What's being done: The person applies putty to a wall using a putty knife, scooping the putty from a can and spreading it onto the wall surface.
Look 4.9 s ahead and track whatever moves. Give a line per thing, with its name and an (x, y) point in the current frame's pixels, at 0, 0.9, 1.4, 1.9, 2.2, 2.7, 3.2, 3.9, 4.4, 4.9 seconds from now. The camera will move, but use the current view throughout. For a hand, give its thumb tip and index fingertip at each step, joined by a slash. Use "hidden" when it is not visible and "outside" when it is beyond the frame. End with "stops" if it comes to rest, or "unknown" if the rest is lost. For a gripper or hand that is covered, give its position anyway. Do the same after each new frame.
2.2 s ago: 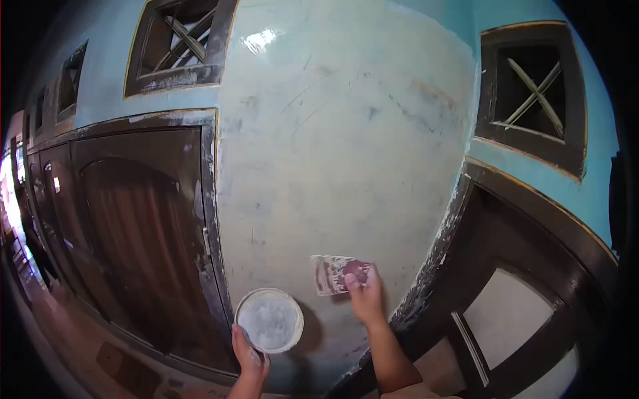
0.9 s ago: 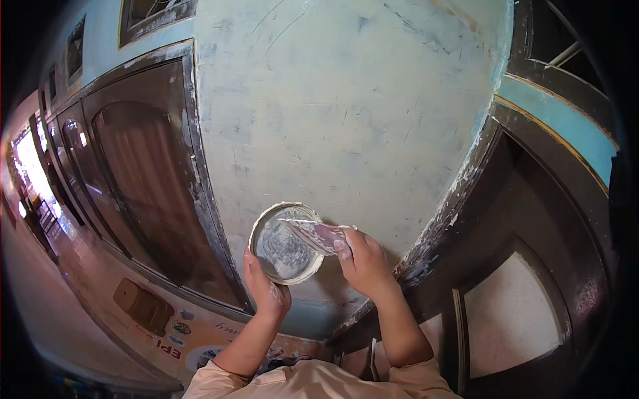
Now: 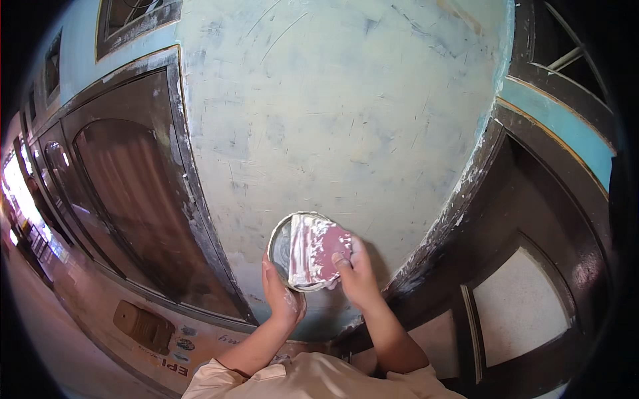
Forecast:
round putty can: (302, 251) (286, 254) (288, 252) (279, 239) (278, 241) (286, 241) (303, 247) (293, 265) (287, 257) (292, 250)
red putty knife: (319, 250) (323, 262) (329, 249) (294, 271) (287, 266) (295, 259) (305, 255) (386, 124) outside outside
left hand: (263, 261)/(275, 243) (248, 254)/(265, 245) (250, 256)/(263, 243) (244, 253)/(253, 238) (241, 264)/(247, 245) (245, 261)/(254, 245) (264, 259)/(276, 247) (255, 277)/(268, 263) (247, 264)/(260, 252) (248, 254)/(264, 243)
right hand: (335, 252)/(338, 234) (347, 259)/(335, 252) (349, 257)/(350, 239) (313, 288)/(300, 280) (304, 284)/(290, 275) (313, 281)/(298, 270) (326, 277)/(317, 272) (414, 147)/(417, 125) outside outside

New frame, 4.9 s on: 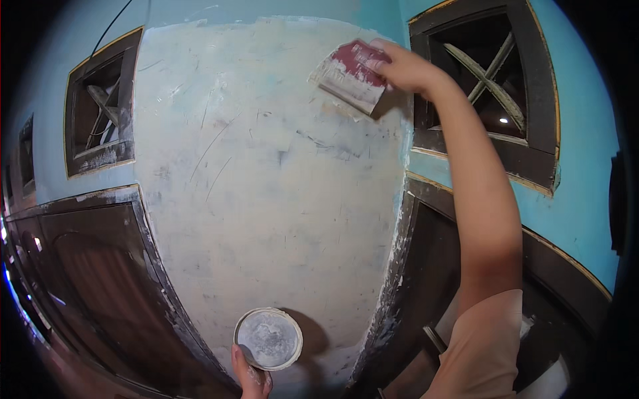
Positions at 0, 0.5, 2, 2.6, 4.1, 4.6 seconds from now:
round putty can: (268, 339) (273, 353) (268, 356) (258, 354) (262, 350) (267, 351)
red putty knife: (352, 75) (355, 87) (294, 39) (228, 73) (239, 40) (273, 37)
left hand: (232, 348)/(244, 337) (240, 364)/(248, 353) (237, 365)/(244, 355) (230, 365)/(235, 356) (238, 359)/(241, 353) (240, 359)/(245, 352)
right hand: (370, 64)/(365, 55) (369, 76)/(366, 67) (313, 33)/(320, 26) (244, 58)/(261, 51) (267, 49)/(255, 40) (294, 53)/(280, 40)

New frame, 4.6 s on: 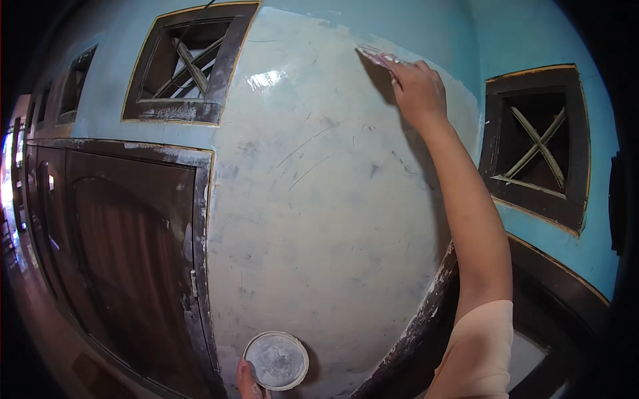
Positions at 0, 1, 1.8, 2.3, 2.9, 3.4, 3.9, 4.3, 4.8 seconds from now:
round putty can: (276, 361) (283, 371) (274, 385) (274, 388) (271, 394) (273, 398) outside outside outside
red putty knife: (379, 59) (343, 110) (320, 159) (310, 158) (307, 198) (308, 239) (277, 271) (250, 328) (252, 316)
left hand: (245, 364)/(250, 358) (245, 372)/(257, 364) (239, 385)/(251, 378) (239, 388)/(250, 380) (237, 394)/(247, 387) (237, 397)/(248, 390) (229, 396)/(239, 390) (222, 398)/(234, 393) (224, 393)/(238, 389)
right hand: (394, 78)/(384, 63) (354, 138)/(345, 127) (330, 185)/(318, 171) (319, 187)/(310, 179) (312, 232)/(306, 214) (304, 275)/(303, 263) (279, 299)/(271, 288) (256, 344)/(250, 336) (264, 333)/(254, 323)

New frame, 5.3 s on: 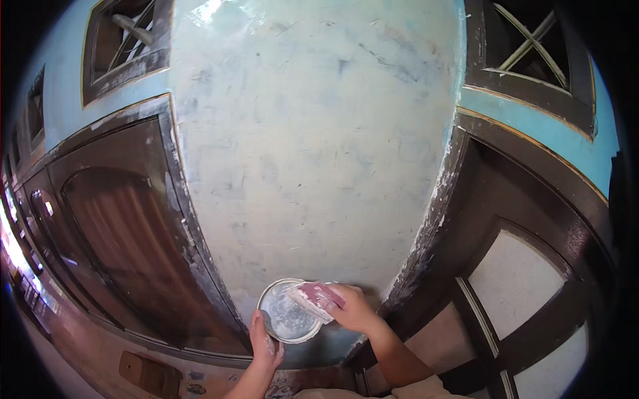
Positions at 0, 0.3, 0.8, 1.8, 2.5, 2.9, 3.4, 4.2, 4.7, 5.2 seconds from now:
round putty can: (291, 310) (312, 283) (331, 250) (319, 252) (312, 268) (301, 266) (306, 269) (320, 284) (322, 278) (307, 287)
red putty knife: (316, 299) (353, 271) (378, 239) (349, 254) (356, 244) (339, 259) (332, 259) (329, 270) (335, 267) (326, 272)
left hand: (256, 311)/(268, 303) (277, 287)/(286, 275) (295, 264)/(294, 242) (284, 262)/(291, 250) (276, 281)/(282, 267) (270, 288)/(265, 267) (273, 276)/(276, 261) (295, 263)/(306, 260) (272, 275)/(293, 256) (276, 300)/(291, 288)
right hand: (324, 303)/(323, 286) (359, 281)/(361, 269) (386, 250)/(391, 237) (360, 260)/(362, 253) (370, 257)/(368, 244) (355, 260)/(354, 250) (349, 257)/(347, 245) (348, 271)/(347, 253) (352, 262)/(350, 257) (344, 268)/(344, 264)

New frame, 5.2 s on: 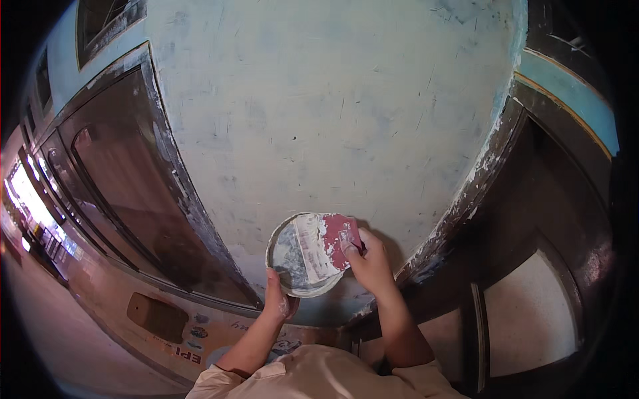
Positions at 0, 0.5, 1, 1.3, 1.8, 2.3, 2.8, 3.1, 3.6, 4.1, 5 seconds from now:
round putty can: (305, 255) (313, 263) (316, 274) (304, 264) (308, 255) (315, 253) (311, 253) (310, 252) (314, 251) (314, 251) (314, 258)
red putty knife: (326, 244) (331, 249) (320, 260) (333, 251) (385, 189) (530, 5) outside outside outside outside outside
left hand: (264, 266)/(288, 253) (275, 260)/(297, 257) (279, 257)/(303, 259) (261, 255)/(290, 252) (257, 248)/(291, 241) (264, 243)/(297, 238) (263, 244)/(294, 238) (263, 243)/(293, 238) (268, 242)/(298, 240) (267, 242)/(296, 238) (269, 247)/(297, 243)
right hand: (346, 244)/(348, 238) (346, 249)/(350, 226) (340, 260)/(338, 239) (351, 249)/(347, 235) (406, 205)/(406, 184) (538, 35)/(541, 13) (493, 10)/outside outside outside outside (466, 17)/outside

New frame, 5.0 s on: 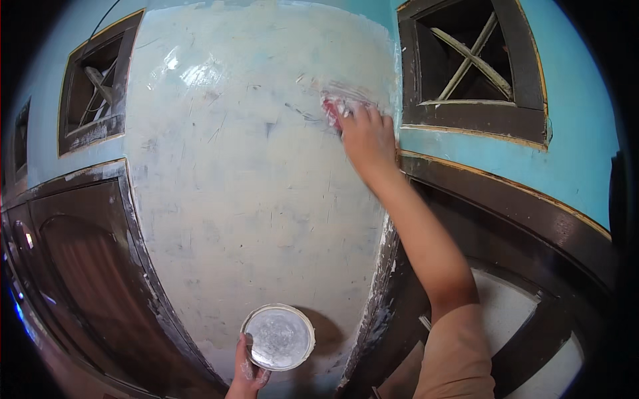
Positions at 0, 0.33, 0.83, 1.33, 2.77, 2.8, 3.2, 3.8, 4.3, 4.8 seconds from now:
round putty can: (278, 337) (281, 336) (280, 340) (272, 338) (253, 326) (254, 326) (266, 332) (276, 345) (287, 351) (286, 339)
red putty knife: (344, 106) (354, 92) (327, 90) (334, 127) (277, 321) (277, 323) (289, 319) (274, 340) (281, 332) (303, 298)
left hand: (238, 334)/(261, 328) (240, 333)/(263, 328) (240, 336)/(262, 331) (231, 338)/(255, 332) (219, 343)/(233, 328) (221, 344)/(234, 329) (226, 342)/(247, 329) (225, 341)/(261, 333) (241, 341)/(266, 334) (241, 333)/(267, 325)
right hand: (355, 124)/(350, 110) (360, 111)/(353, 99) (331, 113)/(325, 105) (340, 150)/(332, 138) (293, 316)/(294, 300) (293, 319)/(294, 302) (303, 310)/(300, 290) (286, 330)/(266, 308) (294, 318)/(282, 309) (319, 292)/(318, 287)

